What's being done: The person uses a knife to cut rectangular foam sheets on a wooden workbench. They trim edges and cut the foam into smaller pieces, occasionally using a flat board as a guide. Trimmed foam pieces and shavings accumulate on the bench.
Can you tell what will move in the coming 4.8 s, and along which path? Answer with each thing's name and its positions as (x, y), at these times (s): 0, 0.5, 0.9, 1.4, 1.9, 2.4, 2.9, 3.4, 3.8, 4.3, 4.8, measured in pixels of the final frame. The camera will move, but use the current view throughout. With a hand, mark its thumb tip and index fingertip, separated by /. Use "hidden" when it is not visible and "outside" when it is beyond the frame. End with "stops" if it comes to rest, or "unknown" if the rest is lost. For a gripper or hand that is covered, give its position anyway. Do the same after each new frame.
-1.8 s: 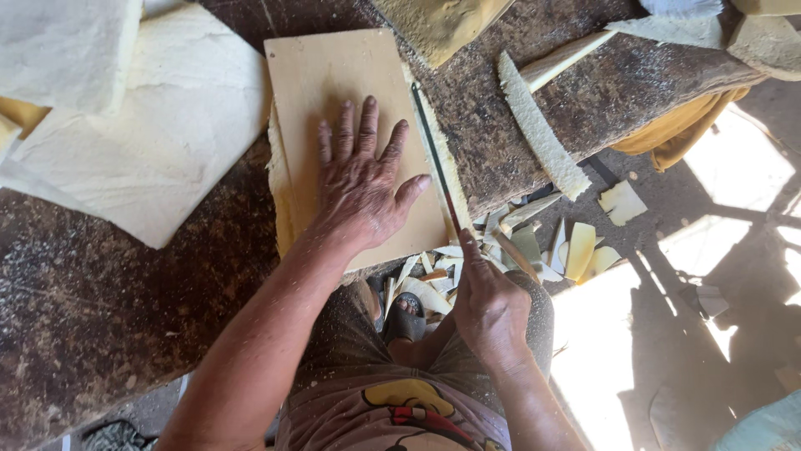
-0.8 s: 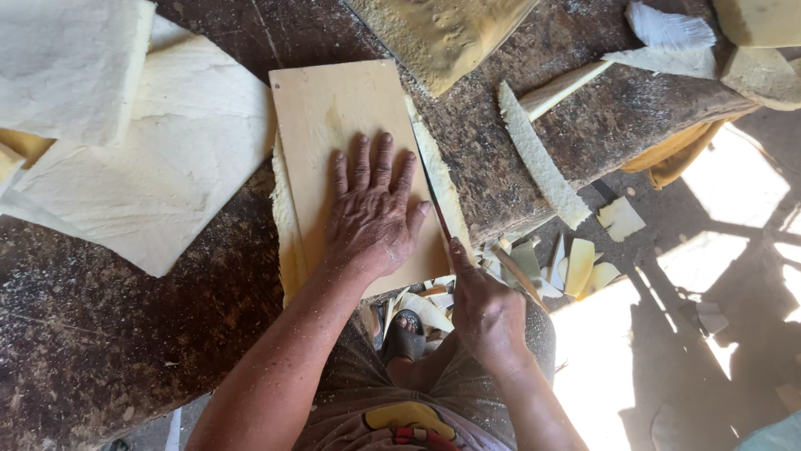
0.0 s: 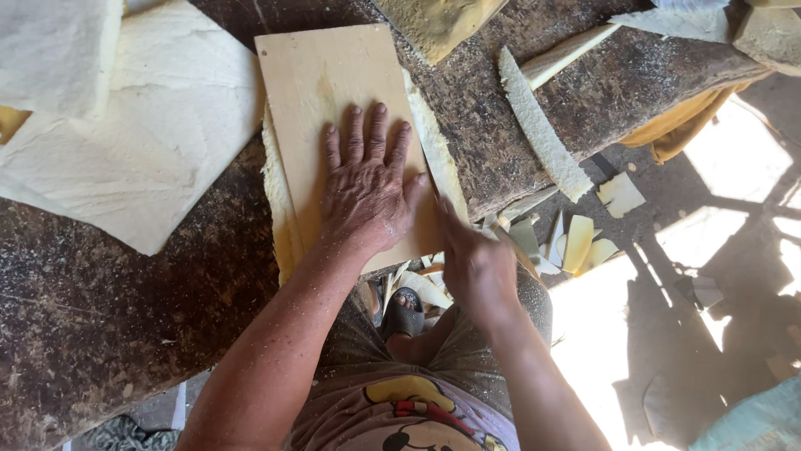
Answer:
blue and red hacksaw blade knife: (431, 179) (452, 259) (452, 271) (438, 190) (481, 235) (453, 182) (423, 129) (486, 157) (477, 217) (502, 235) (509, 256)
rectangular wooden board: (345, 144) (345, 145) (339, 142) (342, 141) (342, 143) (349, 148) (347, 150) (349, 154) (349, 161) (348, 158) (347, 165)
rectangular pale foam piece: (278, 194) (276, 202) (280, 207) (287, 205) (290, 220) (302, 219) (298, 222) (285, 206) (282, 199) (296, 151) (279, 179)
long rough foam strip: hidden (441, 159) (441, 159) (441, 159) (479, 158) (556, 131) (556, 131) (556, 131) (556, 131) (577, 124) (532, 130)
left hand: (422, 172)/(399, 116) (423, 177)/(396, 119) (424, 176)/(398, 117) (425, 175)/(402, 117) (438, 182)/(399, 119) (440, 178)/(411, 121) (431, 169)/(412, 122) (432, 189)/(417, 129) (434, 110)/(426, 47) (467, 60)/(456, 58) (438, 109)/(422, 34)
right hand: (452, 231)/(437, 198) (471, 308)/(465, 275) (470, 324)/(466, 283) (463, 260)/(455, 220) (497, 284)/(494, 252) (480, 272)/(480, 237) (444, 186)/(442, 156) (522, 232)/(513, 209) (514, 326)/(523, 303) (519, 345)/(526, 320) (525, 339)/(532, 316)

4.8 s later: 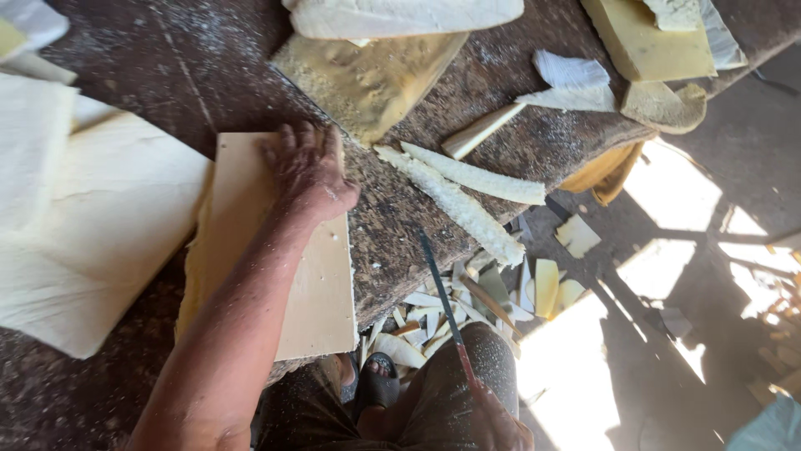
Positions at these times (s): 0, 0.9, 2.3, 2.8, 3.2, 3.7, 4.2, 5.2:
blue and red hacksaw blade knife: (447, 307) (436, 280) (354, 142) (319, 169) (400, 203) (338, 202) (303, 224) (287, 233)
rectangular wooden board: (278, 244) (205, 250) (270, 269) (286, 267) (345, 295) (273, 287) (264, 289) (250, 292)
rectangular pale foam piece: (192, 282) (160, 392) (160, 392) (167, 352) (198, 329) (129, 351) (188, 259) (234, 221)
left hand: (352, 186)/(327, 124) (140, 371)/(23, 357) (98, 358)/(78, 355) (205, 379)/(184, 340) (155, 313)/(110, 289) (196, 342)/(161, 318) (231, 338)/(164, 321) (285, 252)/(233, 205)
right hand: (475, 388)/(477, 364) (473, 390)/(473, 366) (407, 217)/(402, 215) (387, 226)/(385, 230) (457, 284)/(452, 279) (394, 291)/(384, 290) (355, 303)/(348, 293) (357, 303)/(336, 272)

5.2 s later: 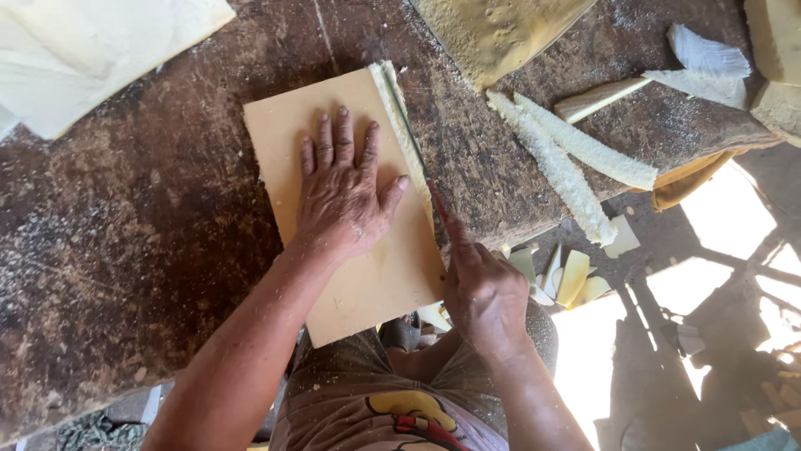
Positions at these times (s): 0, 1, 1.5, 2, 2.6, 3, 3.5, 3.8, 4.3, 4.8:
blue and red hacksaw blade knife: (419, 157) (412, 168) (421, 192) (426, 201) (414, 182) (424, 207) (426, 237) (522, 229) (479, 241) (461, 253)
rectangular wooden board: (344, 204) (338, 196) (338, 193) (342, 191) (334, 185) (337, 179) (335, 184) (331, 181) (66, 178) (58, 182)
rectangular pale foam piece: (398, 125) (399, 120) hidden hidden hidden hidden hidden hidden (319, 177) (311, 163)
tapered rough foam strip: hidden hidden (405, 122) (405, 122) (405, 122) (405, 122) (435, 186) (549, 182) (539, 178) (539, 178)
left hand: (406, 175)/(369, 111) (403, 171)/(370, 114) (404, 174)/(371, 113) (404, 172)/(369, 110) (405, 171)/(369, 107) (406, 169)/(371, 106) (409, 203)/(374, 124) (388, 308)/(381, 218) (98, 242)/(28, 184) (363, 279)/(347, 193)
right hand: (464, 250)/(458, 213) (441, 223)/(425, 185) (449, 253)/(437, 213) (445, 245)/(436, 207) (452, 268)/(439, 225) (460, 281)/(446, 238) (464, 341)/(466, 309) (508, 328)/(520, 296) (474, 336)/(471, 320) (467, 338)/(466, 320)

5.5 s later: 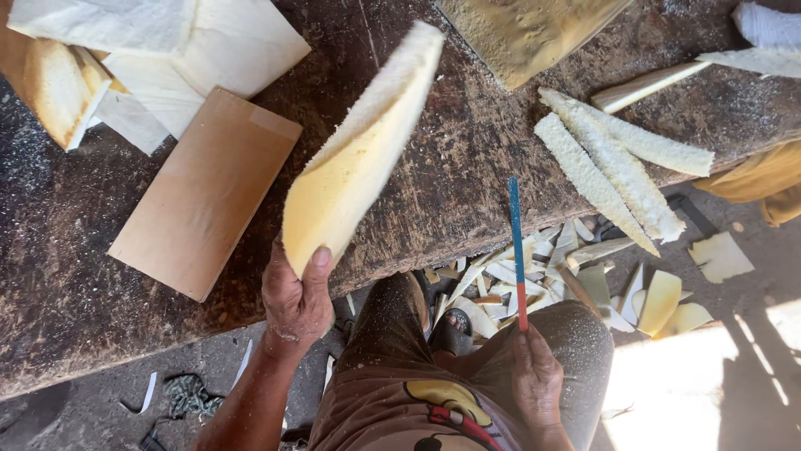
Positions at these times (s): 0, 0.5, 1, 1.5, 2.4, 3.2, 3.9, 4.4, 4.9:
blue and red hacksaw blade knife: (518, 257) (517, 255) (513, 250) (510, 254) (502, 238) (482, 163) (484, 205) (478, 212) (485, 211)
rectangular pale foam piece: (360, 148) (398, 166) (378, 161) (365, 177) (372, 178) (353, 174) (350, 171) (350, 167) (359, 164)
left hand: (320, 250)/(312, 216) (325, 239)/(333, 210) (418, 232)/(389, 173) (372, 226)/(379, 192) (395, 219)/(399, 202) (462, 173)/(440, 126) (457, 174)/(431, 125) (462, 172)/(431, 124) (471, 206)/(454, 145)
right hand: (519, 340)/(519, 325) (517, 338)/(516, 322) (514, 334)/(514, 319) (516, 337)/(514, 321) (518, 335)/(525, 305) (493, 261)/(491, 234) (501, 281)/(496, 252) (491, 280)/(485, 253) (495, 274)/(490, 245)

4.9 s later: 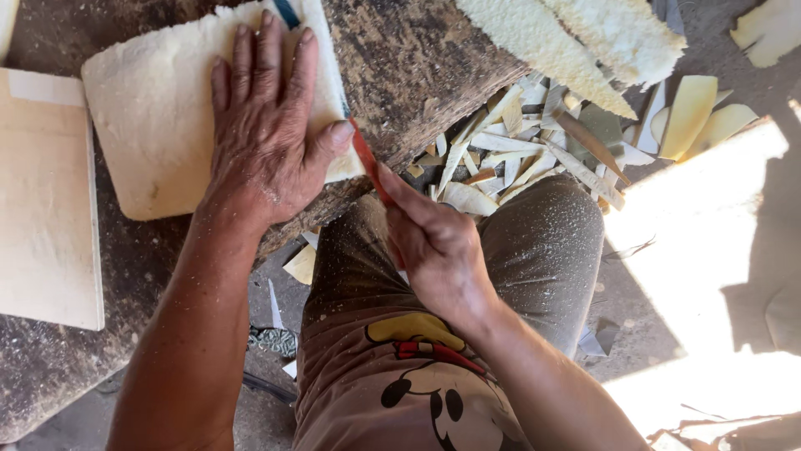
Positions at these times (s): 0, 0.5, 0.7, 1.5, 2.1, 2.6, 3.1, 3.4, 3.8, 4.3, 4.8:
blue and red hacksaw blade knife: (358, 138) (357, 171) (362, 167) (372, 149) (349, 177) (352, 162) (363, 154) (352, 155) (339, 167) (343, 159) (328, 169)
rectangular pale foam piece: (215, 106) (208, 116) (212, 117) (219, 104) (220, 107) (219, 105) (237, 112) (233, 107) (240, 111) stops
left hand: (349, 130)/(299, 39) (344, 119)/(288, 28) (348, 116)/(280, 28) (336, 119)/(278, 25) (330, 107)/(246, 27) (312, 91)/(245, 17) (313, 124)/(247, 34) (310, 121)/(245, 32) (307, 107)/(232, 31) (299, 100)/(219, 41) (297, 135)/(234, 55)
right hand: (397, 223)/(380, 185) (388, 242)/(370, 214) (396, 235)/(377, 206) (405, 202)/(382, 177) (379, 231)/(357, 200) (396, 247)/(380, 215) (398, 209)/(379, 184) (389, 218)/(374, 185) (371, 231)/(350, 195) (393, 245)/(375, 215) (365, 233)/(344, 201)

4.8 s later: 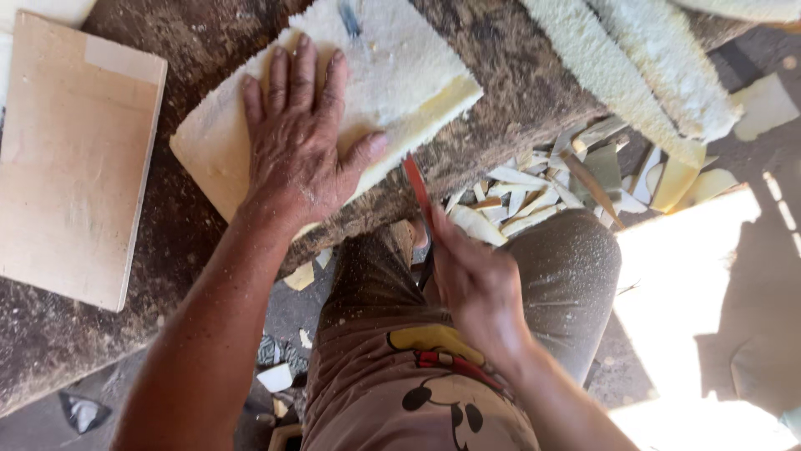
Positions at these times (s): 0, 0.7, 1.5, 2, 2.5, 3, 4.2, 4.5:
blue and red hacksaw blade knife: (413, 173) (401, 169) (418, 161) (418, 153) (405, 162) outside (401, 196) (406, 195)
rectangular pale foam piece: (325, 110) (325, 108) (356, 110) (349, 101) (344, 104) (345, 101) (348, 113) (355, 114)
left hand: (381, 137)/(329, 55) (382, 135)/(307, 53) (360, 148)/(302, 59) (386, 141)/(321, 43) (388, 134)/(299, 40) (387, 132)/(299, 39) (388, 128)/(292, 53) (366, 170)/(281, 89)
right hand: (438, 237)/(423, 204) (421, 219)/(410, 187) (444, 204)/(430, 175) (450, 215)/(435, 184) (437, 212)/(419, 181) (429, 178)/(417, 151) (450, 283)/(439, 249) (440, 251)/(424, 227)

